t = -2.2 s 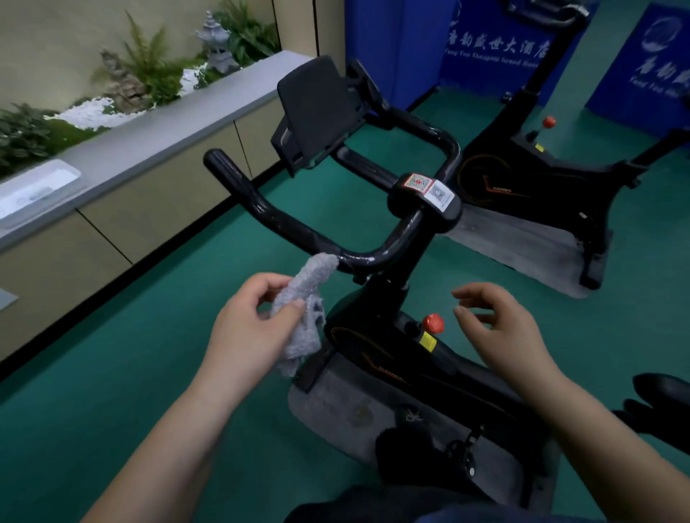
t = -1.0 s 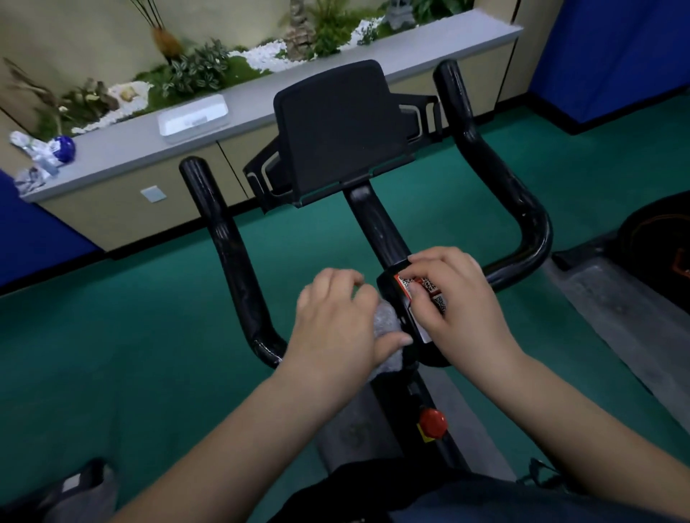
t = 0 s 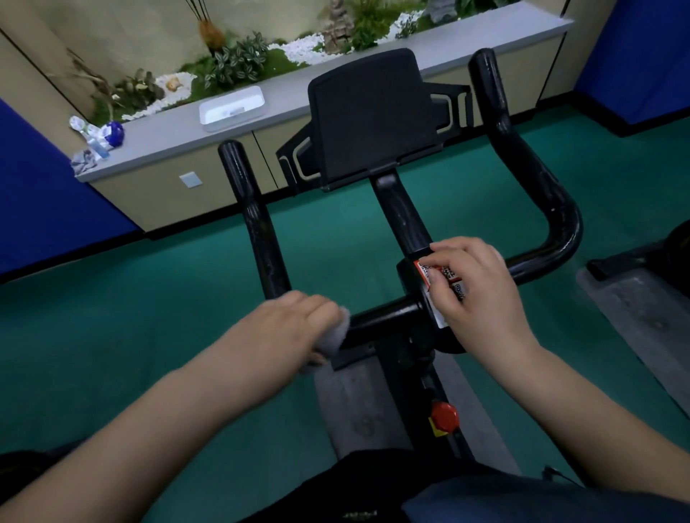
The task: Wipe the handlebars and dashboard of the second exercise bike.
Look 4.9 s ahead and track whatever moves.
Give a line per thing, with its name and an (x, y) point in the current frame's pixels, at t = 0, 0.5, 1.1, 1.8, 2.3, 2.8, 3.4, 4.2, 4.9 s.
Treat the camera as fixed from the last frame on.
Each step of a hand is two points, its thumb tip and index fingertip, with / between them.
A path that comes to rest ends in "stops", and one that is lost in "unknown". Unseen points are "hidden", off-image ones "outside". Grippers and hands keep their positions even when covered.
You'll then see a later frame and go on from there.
gray cleaning cloth: (335, 331) (293, 332) (276, 290) (255, 224) (243, 185) (237, 172) (252, 166) (268, 229) (385, 289)
left hand: (322, 359)/(339, 328) (297, 326)/(286, 306) (291, 283)/(273, 278) (268, 218)/(249, 219) (257, 183)/(244, 184) (247, 170)/(241, 169) (240, 183)/(254, 148) (268, 238)/(279, 231) (395, 290)/(389, 295)
right hand: (431, 270)/(422, 261) (436, 275)/(425, 265) (430, 276)/(424, 266) (416, 286)/(423, 269) (412, 277)/(422, 265) (415, 278)/(424, 268) (417, 278)/(424, 267) (417, 280)/(421, 267) (435, 272)/(426, 261)

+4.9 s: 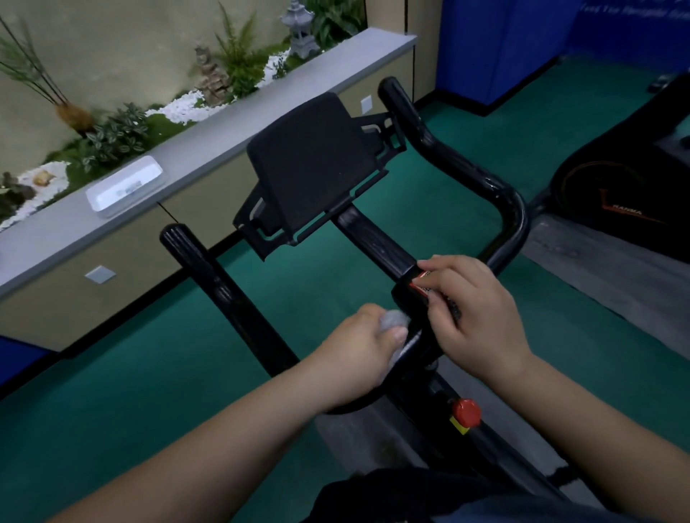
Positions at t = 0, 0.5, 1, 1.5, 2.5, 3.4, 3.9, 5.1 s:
gray cleaning cloth: (394, 325) (358, 295) (402, 260) (390, 265) (365, 220) (347, 230) (363, 248) (382, 255)
left hand: (405, 322)/(399, 328) (367, 311)/(374, 271) (380, 281)/(407, 256) (364, 290)/(393, 273) (334, 261)/(363, 202) (349, 217)/(354, 229) (363, 236)/(372, 250) (420, 347)/(401, 311)
right hand: (434, 290)/(420, 282) (440, 288)/(423, 281) (441, 289)/(426, 280) (441, 289)/(427, 280) (441, 288)/(425, 279) (443, 290)/(427, 281) (443, 289)/(428, 280) (382, 230)/(401, 241)

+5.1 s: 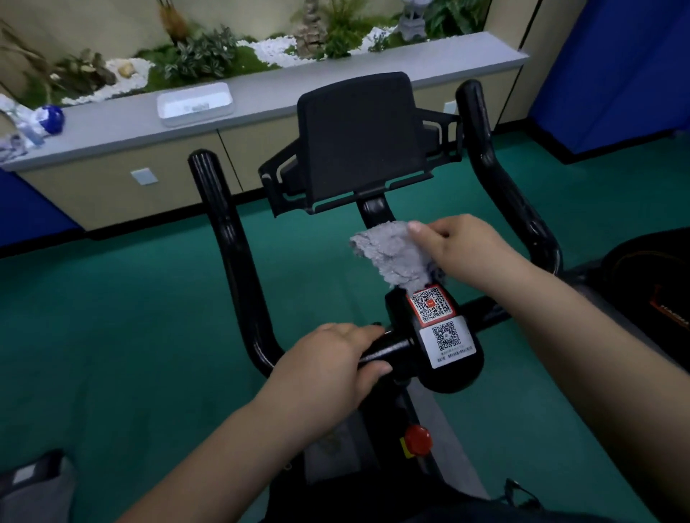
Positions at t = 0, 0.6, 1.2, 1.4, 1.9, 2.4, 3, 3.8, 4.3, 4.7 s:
gray cleaning cloth: (395, 254) (400, 236) (514, 211) (484, 316) (506, 281) (512, 274) (532, 266) (517, 214) (497, 187) (473, 102)
left hand: (392, 357)/(389, 315) (389, 356)/(392, 324) (389, 359)/(393, 327) (389, 356)/(393, 322) (385, 359)/(384, 328) (387, 360)/(383, 334) stops
right hand: (404, 230)/(419, 249) (385, 235)/(395, 242) (515, 221)/(514, 178) (502, 331)/(466, 295) (514, 284)/(494, 273) (530, 271)/(503, 267) (537, 244)/(518, 244) (503, 217)/(529, 203) (485, 192)/(515, 179) (464, 101)/(480, 97)

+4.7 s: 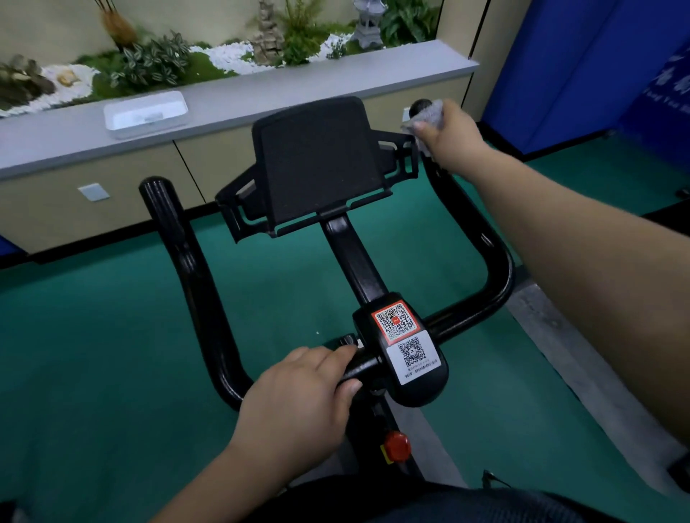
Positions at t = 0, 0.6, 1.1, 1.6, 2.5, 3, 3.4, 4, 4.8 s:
gray cleaning cloth: (425, 121) (424, 124) (437, 169) (496, 248) (463, 329) (448, 346) (504, 289) (477, 283) (429, 184)
right hand: (416, 120)/(431, 115) (417, 118)/(435, 115) (431, 168)/(451, 160) (492, 253)/(513, 253) (475, 315)/(477, 315) (454, 336)/(445, 345) (498, 317)/(504, 272) (505, 283)/(458, 275) (438, 178)/(426, 173)

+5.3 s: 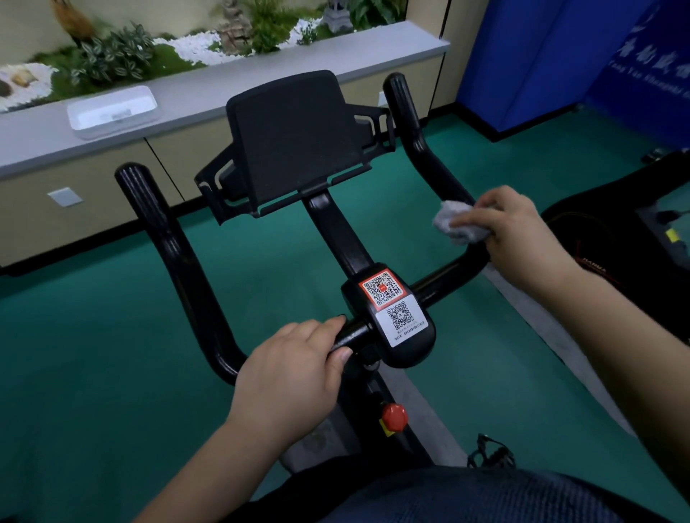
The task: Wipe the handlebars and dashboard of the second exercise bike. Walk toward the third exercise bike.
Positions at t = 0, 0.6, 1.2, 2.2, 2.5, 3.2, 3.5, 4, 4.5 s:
gray cleaning cloth: (457, 221) (499, 226) (449, 313) outside hidden hidden hidden hidden outside
left hand: (344, 348)/(338, 325) (345, 348)/(339, 327) (346, 351)/(341, 329) outside outside unknown
right hand: (492, 234)/(456, 225) (497, 237)/(493, 211) (448, 336)/(441, 302) outside unknown

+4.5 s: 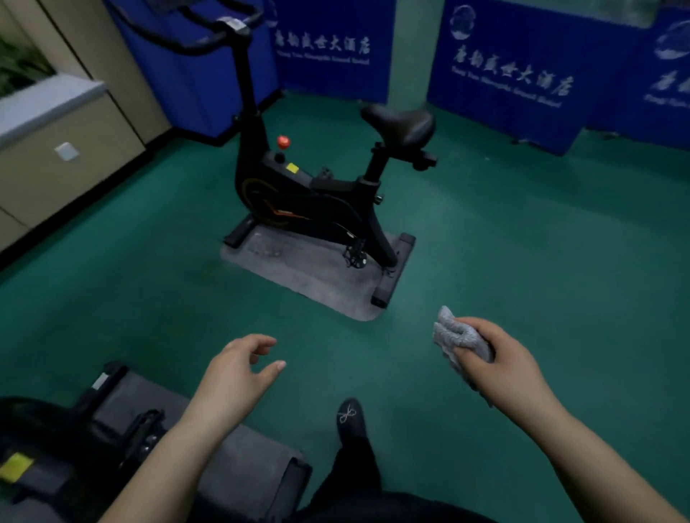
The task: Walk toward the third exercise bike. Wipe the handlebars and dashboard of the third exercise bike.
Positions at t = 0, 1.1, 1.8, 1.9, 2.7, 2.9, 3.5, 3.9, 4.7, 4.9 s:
gray cleaning cloth: (459, 339) (312, 97) (220, 46) (210, 38) (199, 18) (212, 47) (230, 32) (218, 36) (156, 27) (182, 44)
left hand: (282, 364)/(276, 341) (237, 135)/(229, 130) (193, 58)/(192, 48) (197, 41)/(195, 29) (186, 0)/outside (205, 26)/(202, 25) (233, 30)/(220, 32) (223, 37)/(213, 34) (158, 28)/(152, 22) (186, 40)/(180, 45)
right hand: (458, 344)/(448, 324) (313, 104)/(305, 91) (224, 55)/(212, 37) (213, 46)/(202, 22) (210, 16)/(213, 16) (226, 17)/(221, 13) (223, 14)/(220, 22) (225, 20)/(220, 23) stops

